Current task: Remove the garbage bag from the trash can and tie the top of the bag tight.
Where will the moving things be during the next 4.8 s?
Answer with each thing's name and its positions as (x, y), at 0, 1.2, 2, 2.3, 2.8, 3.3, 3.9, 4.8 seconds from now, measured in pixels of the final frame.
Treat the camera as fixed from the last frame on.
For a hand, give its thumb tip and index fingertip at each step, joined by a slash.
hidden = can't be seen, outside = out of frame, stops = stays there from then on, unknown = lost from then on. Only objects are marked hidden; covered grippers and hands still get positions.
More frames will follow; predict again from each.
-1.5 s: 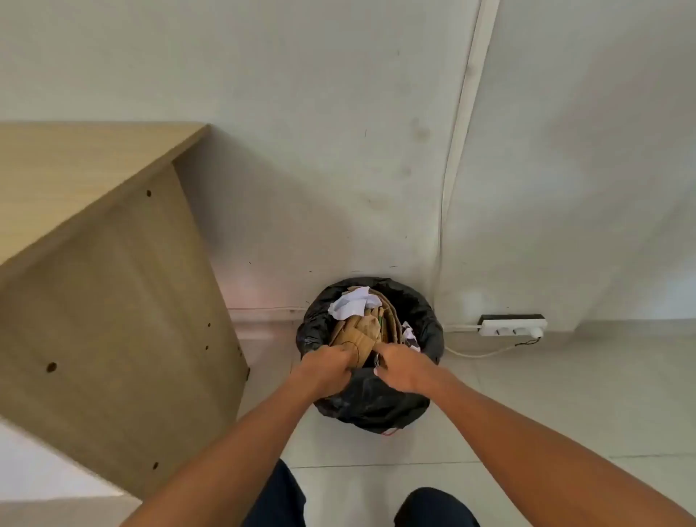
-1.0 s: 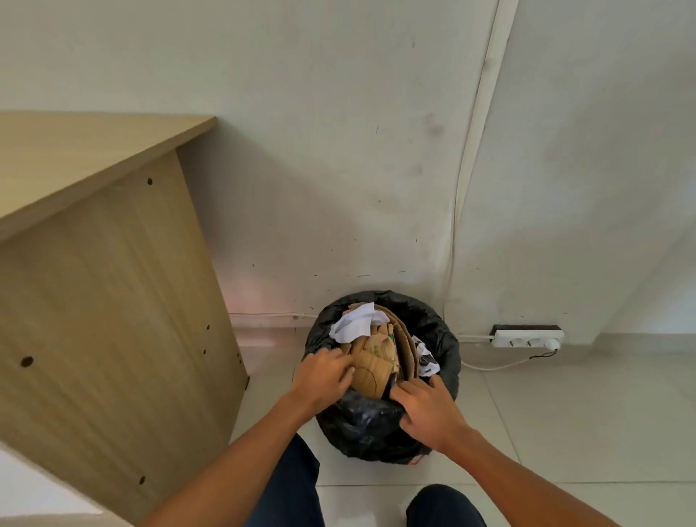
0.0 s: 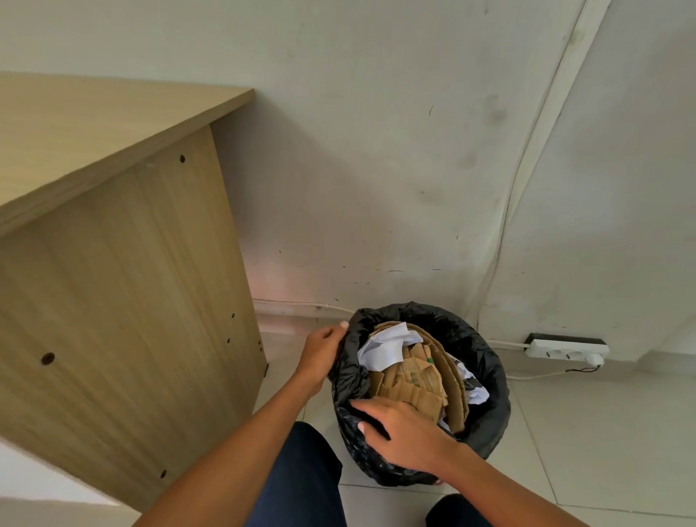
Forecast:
black garbage bag with red drawstring: (418, 391) (408, 390) (413, 384) (417, 384) (414, 388) (416, 385) (419, 376) (411, 373)
left hand: (347, 328)/(350, 337) (339, 318)/(339, 328) (371, 313)/(374, 317) (356, 299)/(373, 300) (409, 306)/(414, 281) (410, 277)/(419, 277) (449, 281)/(456, 252) (422, 263)/(444, 233)
right hand: (360, 420)/(349, 396) (389, 319)/(370, 304) (389, 302)/(385, 296) (398, 304)/(400, 296) (432, 298)/(430, 299) (453, 307)/(452, 299) (461, 281)/(453, 270) (497, 359)/(491, 358)

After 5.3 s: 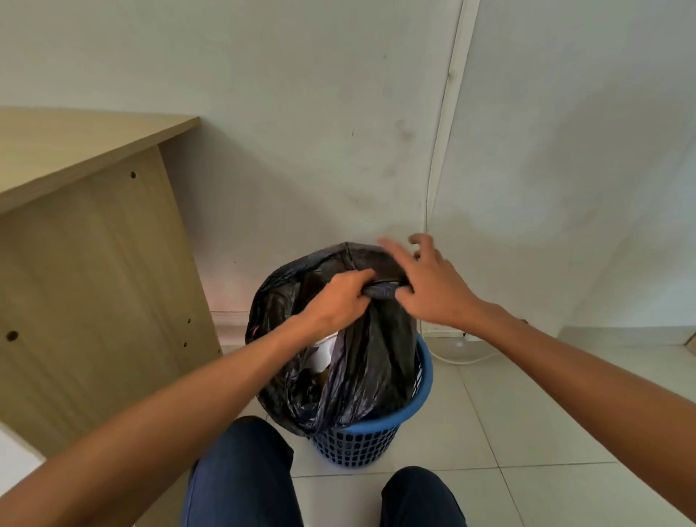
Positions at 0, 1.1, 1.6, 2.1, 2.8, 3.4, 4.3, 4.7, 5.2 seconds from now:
black garbage bag with red drawstring: (339, 346) (357, 327) (363, 323) (361, 334) (358, 337) (357, 332) (358, 316) stops
left hand: (362, 294)/(378, 287) (291, 308)/(293, 308) (303, 309)/(293, 307) (311, 291)/(312, 266) (314, 273)/(319, 281) (319, 250)/(311, 232) (352, 220)/(356, 229) (315, 196)/(321, 224) (341, 201)/(348, 222)
right hand: (398, 285)/(385, 239) (417, 292)/(419, 297) (396, 272)/(394, 281) (331, 310)/(312, 302) (316, 264)/(321, 271) (307, 234)/(317, 246) (327, 112)/(322, 113) (337, 120)/(327, 138) (325, 183)/(334, 208)

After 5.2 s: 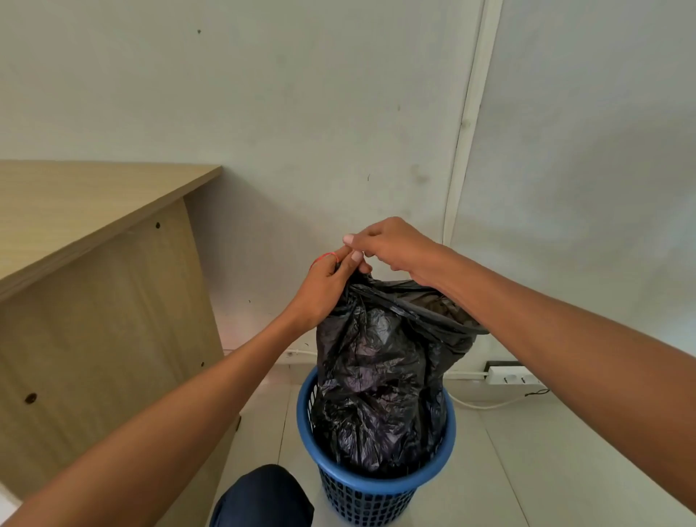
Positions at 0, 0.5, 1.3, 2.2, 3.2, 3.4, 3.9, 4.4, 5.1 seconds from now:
black garbage bag with red drawstring: (383, 372) (380, 368) (372, 365) (371, 360) (387, 371) (396, 373) (388, 371) (388, 372) (381, 366)
left hand: (359, 250)/(366, 271) (356, 245)/(364, 263) (324, 233)/(333, 252) (322, 235)/(330, 255) (398, 239)/(414, 255) (404, 236)/(440, 250) (409, 241)/(418, 254) (407, 240)/(413, 254) (361, 194)/(377, 207)
right hand: (344, 235)/(353, 257) (337, 211)/(334, 218) (430, 310)/(436, 316) (434, 258)/(438, 261) (399, 47)/(393, 53) (368, 95)/(361, 97) (389, 169)/(408, 193) (388, 205)/(389, 216) (426, 176)/(414, 179)

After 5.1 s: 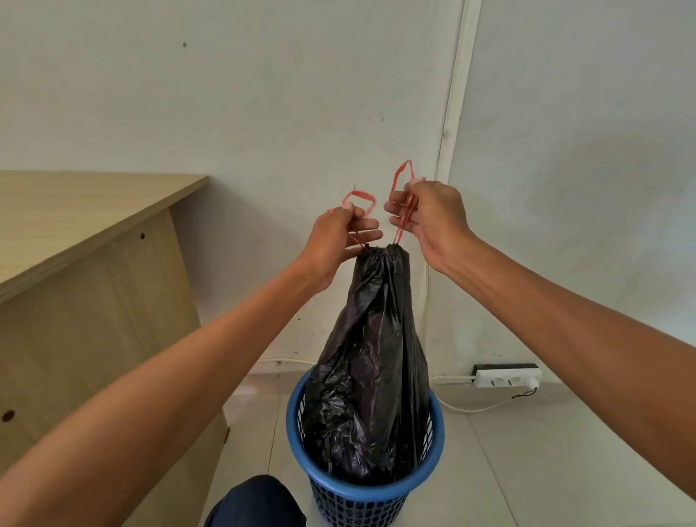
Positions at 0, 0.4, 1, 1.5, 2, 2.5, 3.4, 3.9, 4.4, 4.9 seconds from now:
left hand: (348, 204)/(364, 216) (390, 145)/(395, 175) (368, 161)/(385, 235) (350, 177)/(371, 222) (298, 247)/(295, 256) (376, 266)/(387, 263) (370, 245)/(371, 254) (357, 247)/(360, 260) (363, 229)/(360, 243) (376, 208)/(369, 226)
right hand: (410, 186)/(399, 189) (358, 220)/(344, 234) (378, 232)/(375, 236) (381, 214)/(375, 212) (435, 228)/(436, 244) (433, 211)/(431, 225) (405, 253)/(406, 265) (406, 248)/(407, 268) (410, 226)/(409, 240) (403, 215)/(391, 223)

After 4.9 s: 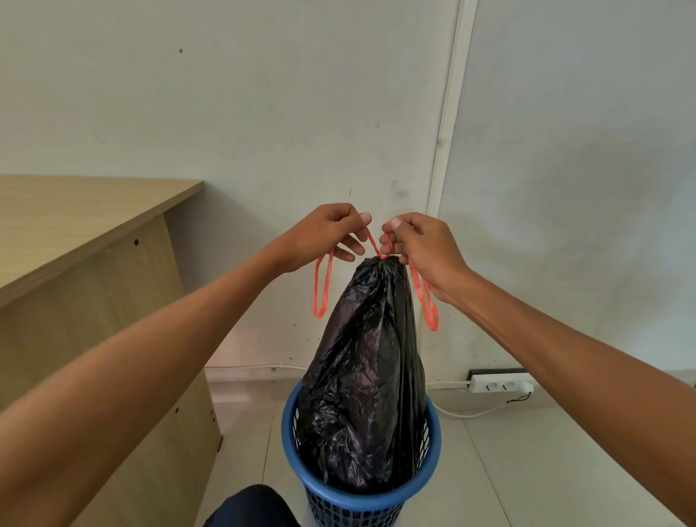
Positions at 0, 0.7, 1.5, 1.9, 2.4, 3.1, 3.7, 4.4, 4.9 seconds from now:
black garbage bag with red drawstring: (365, 378) (363, 378) (363, 379) (364, 380) (357, 383) (366, 380) (368, 383) (360, 381) (349, 382)
left hand: (370, 215)/(363, 233) (374, 221)/(369, 225) (381, 215)/(372, 226) (380, 200)/(366, 208) (392, 189)/(378, 199) (390, 253)/(389, 255) (391, 258)/(391, 262) (339, 257)/(349, 262) (300, 266)/(308, 271)
right hand: (397, 222)/(385, 230) (387, 225)/(391, 227) (384, 226)/(383, 227) (384, 224)/(379, 229) (360, 242)/(365, 260) (395, 232)/(388, 240) (395, 253)/(398, 251) (400, 230)/(412, 234) (490, 235)/(473, 230)

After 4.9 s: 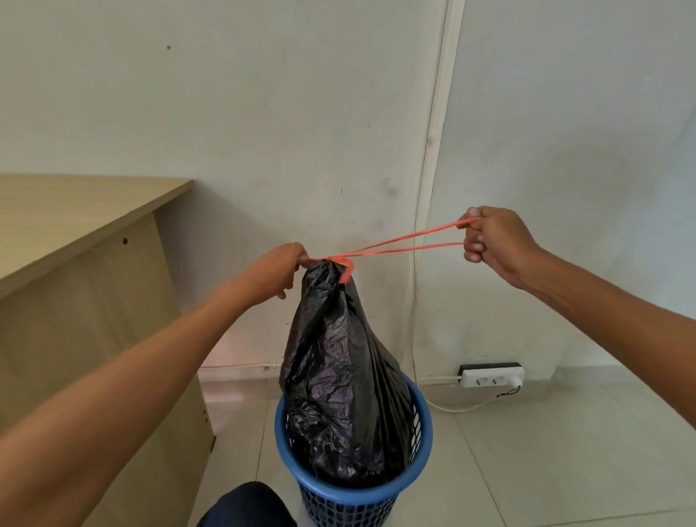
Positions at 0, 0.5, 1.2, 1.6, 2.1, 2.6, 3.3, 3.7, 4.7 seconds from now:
black garbage bag with red drawstring: (341, 378) (344, 377) (349, 378) (344, 379) (353, 392) (349, 413) (354, 429) (353, 435) (358, 446)
left hand: (292, 264)/(300, 269) (315, 246)/(315, 254) (365, 295)/(351, 258) (339, 280)/(329, 281) (358, 329)/(343, 299) (345, 345)/(338, 349) (356, 406)/(348, 364) (344, 389)/(340, 396) (333, 400)/(333, 394)
right hand: (479, 231)/(462, 227) (417, 277)/(413, 259) (360, 261)/(355, 265) (371, 295)/(384, 271) (354, 315)/(351, 314) (350, 369)/(367, 333) (348, 372)/(338, 377) (337, 413)/(355, 355) (320, 444)/(328, 379)

